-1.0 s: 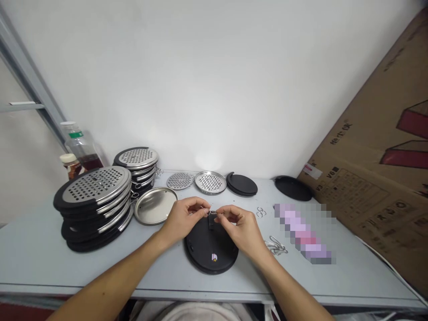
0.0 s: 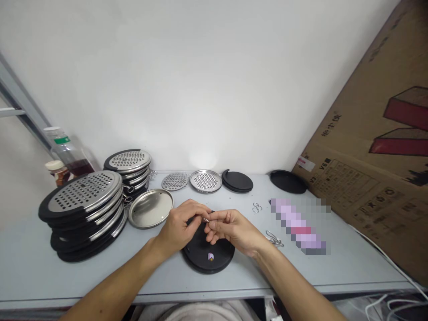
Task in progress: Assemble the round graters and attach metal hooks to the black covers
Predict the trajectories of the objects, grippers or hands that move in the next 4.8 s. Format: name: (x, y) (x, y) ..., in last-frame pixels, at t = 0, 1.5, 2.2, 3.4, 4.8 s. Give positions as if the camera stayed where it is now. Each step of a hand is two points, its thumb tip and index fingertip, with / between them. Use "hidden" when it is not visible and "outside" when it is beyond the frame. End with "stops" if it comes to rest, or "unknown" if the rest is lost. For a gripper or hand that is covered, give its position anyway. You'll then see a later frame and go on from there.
small metal hook with ring: (207, 219) (208, 210) (207, 214) stops
left hand: (199, 214)/(210, 220) (206, 207)/(205, 206) (209, 212)/(208, 210) (202, 212)/(210, 212) (204, 214)/(212, 214)
right hand: (210, 224)/(204, 223) (215, 212)/(210, 207) (212, 215)/(208, 212) (208, 219)/(212, 233) (211, 219)/(215, 234)

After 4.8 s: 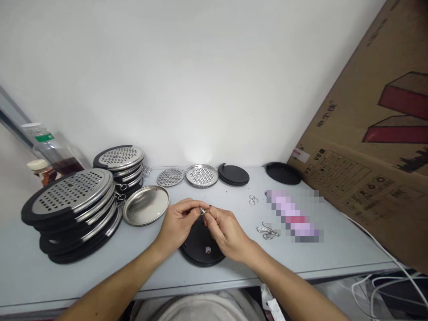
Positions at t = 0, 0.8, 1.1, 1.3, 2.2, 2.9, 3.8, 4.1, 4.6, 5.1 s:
small metal hook with ring: (203, 211) (204, 202) (205, 208) (204, 210) (203, 202) (202, 204) (201, 205) (202, 205) (202, 203) (203, 202)
left hand: (200, 209)/(208, 209) (197, 198)/(199, 199) (203, 206)/(205, 207) (206, 214)/(209, 213) (198, 204)/(203, 201) (195, 206)/(201, 204) (195, 209)/(202, 208) (196, 207)/(203, 205) (198, 204)/(203, 201) (197, 203)/(204, 201)
right hand: (207, 214)/(212, 229) (212, 206)/(208, 210) (204, 214)/(206, 206) (206, 211)/(197, 206) (211, 203)/(205, 202) (211, 205)/(201, 204) (212, 208)/(201, 208) (211, 208)/(199, 205) (209, 204)/(200, 201) (210, 202)/(203, 200)

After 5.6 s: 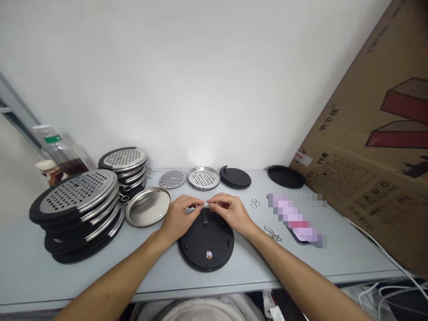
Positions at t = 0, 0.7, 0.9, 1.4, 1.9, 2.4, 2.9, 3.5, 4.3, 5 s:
left hand: (200, 206)/(206, 204) (199, 209)/(203, 207) (198, 209)/(204, 208) (198, 210)/(204, 210) (200, 209)/(206, 204) (200, 209)/(205, 208) (198, 209)/(204, 209) (200, 211)/(207, 213) (207, 218)/(210, 201) (194, 265)/(202, 228)
right hand: (210, 204)/(206, 204) (213, 209)/(205, 209) (213, 210)/(204, 210) (212, 211)/(201, 211) (211, 208)/(202, 205) (213, 210)/(203, 208) (213, 212)/(202, 211) (214, 212)/(207, 216) (218, 210)/(208, 208) (216, 286)/(211, 223)

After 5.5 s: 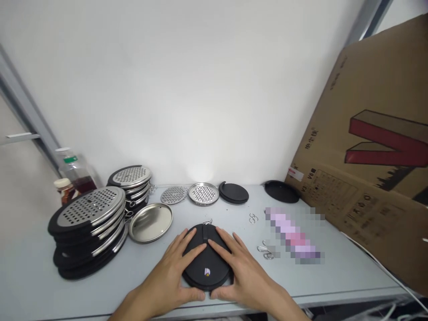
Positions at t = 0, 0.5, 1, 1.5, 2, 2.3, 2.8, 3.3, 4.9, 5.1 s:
round grater in black cover with sticker: (205, 257) (207, 256) (175, 191) (133, 169) stops
small metal hook with ring: (208, 222) (208, 222) (184, 215) hidden hidden hidden hidden hidden hidden hidden
round steel tray: (150, 222) (150, 222) (150, 222) (150, 222) (150, 222) (150, 222) (151, 218) (200, 236) (204, 250) (204, 250)
left hand: (199, 297)/(204, 245) (204, 299)/(205, 248) (163, 174)/(166, 179) (125, 163)/(124, 165) (117, 168)/(109, 170) (162, 200)/(156, 206) (169, 218)/(164, 225) (208, 260)/(209, 263) (183, 202)/(172, 186) (182, 204)/(173, 186)
right hand: (216, 303)/(210, 239) (218, 286)/(213, 242) (241, 234)/(238, 223) (234, 239)/(229, 232) (232, 239)/(227, 236) (232, 240)/(226, 237) (231, 241)/(226, 238) (233, 239)/(229, 232) (219, 281)/(218, 233) (219, 281)/(218, 233)

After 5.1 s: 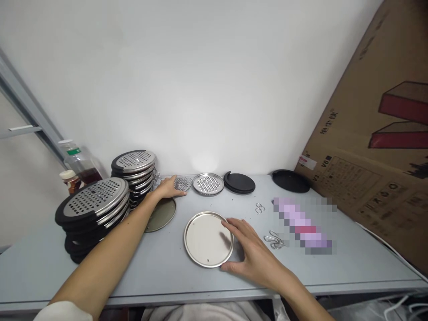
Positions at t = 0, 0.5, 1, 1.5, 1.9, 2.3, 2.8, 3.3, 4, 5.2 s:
thin spiked metal disc: (180, 184) (204, 218) (209, 233) (209, 237) (210, 239) (210, 239) (209, 239) (206, 237) (206, 237) hidden
perforated steel lid: (208, 184) (208, 184) (208, 184) (208, 184) (208, 184) (208, 184) (208, 184) (208, 184) (207, 180) (208, 235)
left hand: (186, 194)/(177, 177) (203, 239)/(204, 199) (210, 258)/(213, 218) (210, 259)/(217, 226) (210, 262)/(216, 228) (210, 262)/(215, 229) (211, 263)/(215, 227) (199, 201)/(202, 187) (195, 184)/(203, 185) (191, 253)/(188, 216)
right hand: (225, 268)/(223, 223) (224, 266)/(223, 219) (225, 265)/(221, 230) (224, 263)/(224, 238) (224, 264)/(223, 238) (224, 265)/(223, 233) (224, 266)/(223, 231) (224, 266)/(222, 229) (224, 266)/(221, 230) (226, 261)/(227, 217)

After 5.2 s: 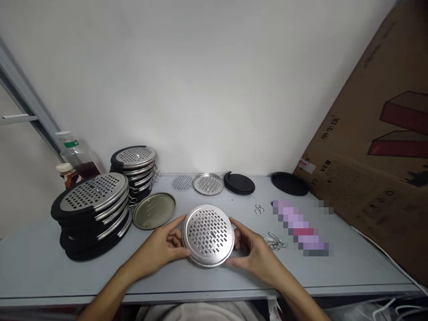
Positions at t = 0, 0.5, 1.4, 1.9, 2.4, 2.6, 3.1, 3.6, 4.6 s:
black round cover: (239, 184) (239, 184) (239, 184) (239, 184) (239, 184) (239, 184) (239, 184) (240, 183) (255, 231)
left hand: (191, 252)/(188, 214) (191, 256)/(189, 216) (191, 264)/(193, 220) (190, 265)/(193, 224) (192, 269)/(198, 227) (192, 270)/(199, 227) (194, 269)/(198, 227) (193, 267)/(199, 226) (192, 258)/(196, 222)
right hand: (226, 261)/(227, 218) (221, 261)/(223, 220) (222, 262)/(222, 223) (221, 264)/(219, 227) (221, 266)/(219, 228) (221, 267)/(219, 228) (228, 226)/(225, 211) (233, 187)/(232, 185) (279, 229)/(262, 215)

